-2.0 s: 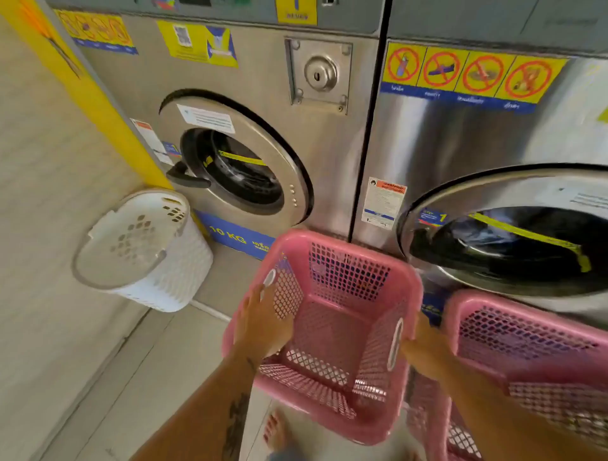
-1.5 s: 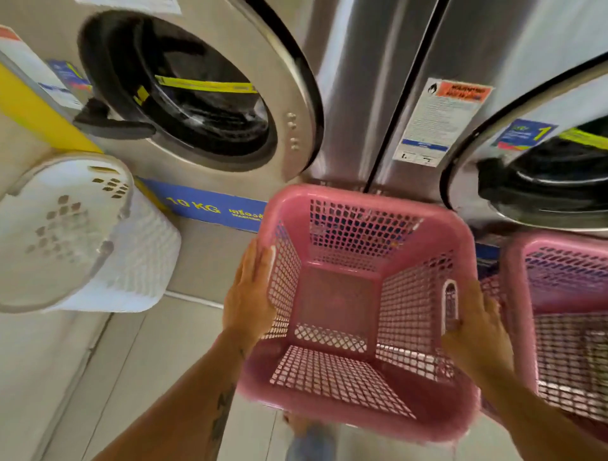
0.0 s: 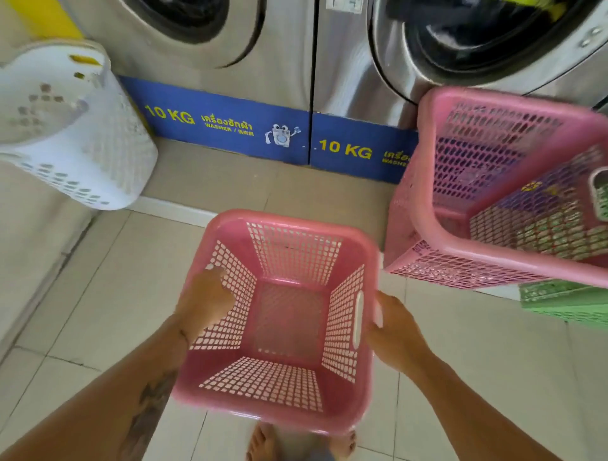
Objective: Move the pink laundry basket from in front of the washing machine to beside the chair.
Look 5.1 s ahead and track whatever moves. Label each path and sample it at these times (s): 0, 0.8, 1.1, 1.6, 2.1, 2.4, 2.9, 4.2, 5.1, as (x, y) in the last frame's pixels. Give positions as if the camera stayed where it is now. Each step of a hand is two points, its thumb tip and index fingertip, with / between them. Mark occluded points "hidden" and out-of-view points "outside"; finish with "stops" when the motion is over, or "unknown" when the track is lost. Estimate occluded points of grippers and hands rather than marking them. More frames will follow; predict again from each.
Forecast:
pink laundry basket: (283, 321) (229, 289) stops
pink laundry basket: (503, 195) (479, 207) (473, 212) (511, 305) (488, 368) (480, 364) (485, 355) stops
green laundry basket: (568, 302) (568, 302) (568, 302) (568, 302) (568, 302) (568, 302) (568, 302) outside outside
left hand: (221, 296)/(228, 269) (490, 164)/(473, 118) (439, 190)/(435, 145) (473, 278)/(467, 246) (426, 368)/(426, 329) (426, 376)/(419, 322) outside outside outside
right hand: (365, 317)/(362, 288) outside outside outside outside outside/(598, 361) outside outside outside

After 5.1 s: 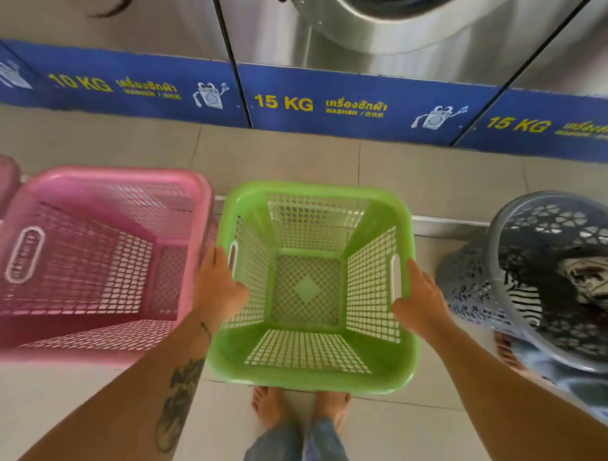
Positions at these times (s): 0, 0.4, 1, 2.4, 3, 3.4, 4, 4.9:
pink laundry basket: (7, 183) (7, 183) (7, 183) outside outside outside hidden hidden
green laundry basket: (313, 285) (329, 244) stops
left hand: (234, 288)/(224, 255) (14, 260)/(39, 227) unknown
right hand: (400, 307)/(406, 254) (264, 254)/(278, 196) outside outside outside outside unknown

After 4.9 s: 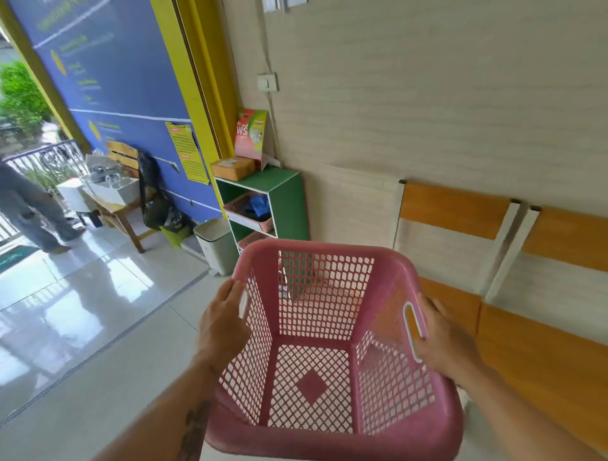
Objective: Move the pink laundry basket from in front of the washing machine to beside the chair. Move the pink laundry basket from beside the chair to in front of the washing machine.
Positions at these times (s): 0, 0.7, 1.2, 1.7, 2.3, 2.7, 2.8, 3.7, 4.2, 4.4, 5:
pink laundry basket: (328, 354) (301, 261) (318, 264) (320, 272) (322, 285) stops
left hand: (247, 322)/(250, 280) (265, 237)/(276, 214) (288, 247)/(299, 234) (294, 258)/(304, 248) (306, 226)/(316, 229) (361, 224)/(375, 229) (384, 236)/(398, 243) unknown
right hand: (413, 333)/(416, 292) (350, 269)/(360, 251) (356, 274)/(365, 260) (349, 281)/(359, 269) (347, 250)/(362, 251) (388, 275)/(416, 280) (409, 304)/(444, 310) unknown

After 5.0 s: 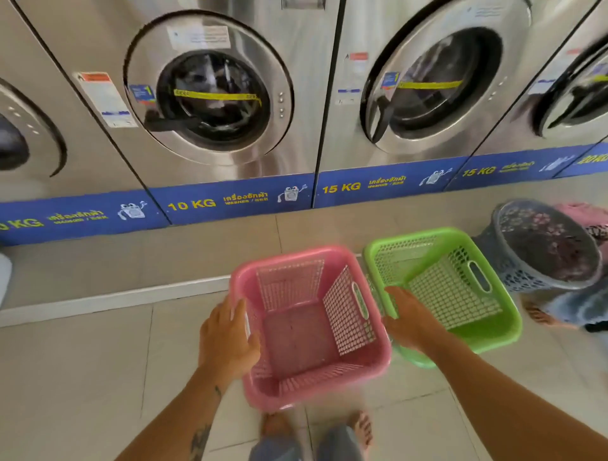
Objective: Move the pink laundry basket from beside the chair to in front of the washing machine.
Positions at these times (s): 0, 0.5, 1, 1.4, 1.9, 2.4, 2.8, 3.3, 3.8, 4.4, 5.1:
pink laundry basket: (309, 325) (310, 330) (313, 328) (292, 334) (244, 445) hidden hidden hidden hidden hidden hidden
left hand: (256, 326)/(243, 294) (258, 331)/(242, 297) (254, 326)/(230, 289) (215, 324)/(181, 290) outside unknown
right hand: (384, 322)/(384, 290) (356, 304)/(353, 275) (353, 286)/(349, 255) (360, 278)/(348, 237) (324, 360)/(280, 298) unknown

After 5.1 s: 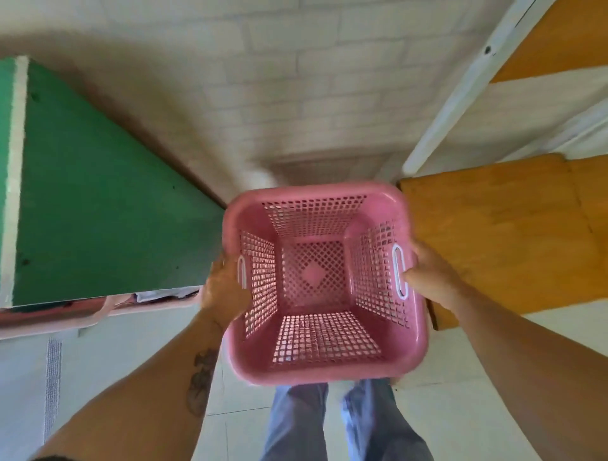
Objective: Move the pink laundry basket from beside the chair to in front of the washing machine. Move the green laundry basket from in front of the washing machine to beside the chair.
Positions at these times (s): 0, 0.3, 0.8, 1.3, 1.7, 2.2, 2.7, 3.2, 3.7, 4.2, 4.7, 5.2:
pink laundry basket: (323, 283) (331, 269) stops
left hand: (237, 300)/(237, 255) (260, 265)/(268, 241) outside unknown
right hand: (410, 282)/(403, 236) (447, 279)/(459, 241) outside unknown

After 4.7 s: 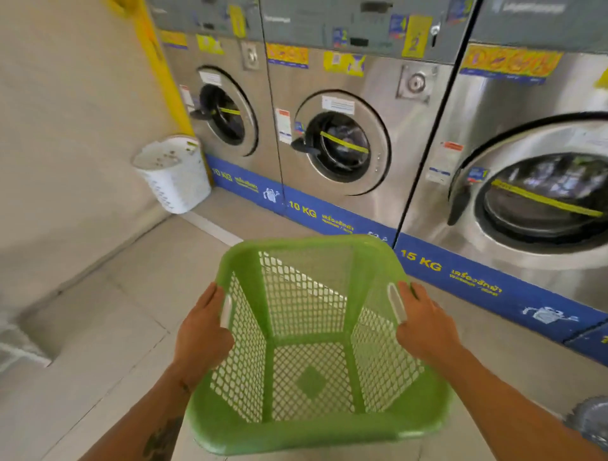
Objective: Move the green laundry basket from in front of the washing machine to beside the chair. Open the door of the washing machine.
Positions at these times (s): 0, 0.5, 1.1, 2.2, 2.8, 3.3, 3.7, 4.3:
green laundry basket: (316, 344) (47, 389) outside hidden outside outside outside outside
left hand: (222, 333)/(223, 281) outside outside unknown
right hand: (405, 329)/(400, 285) (103, 330)/(94, 285) outside outside outside outside outside outside

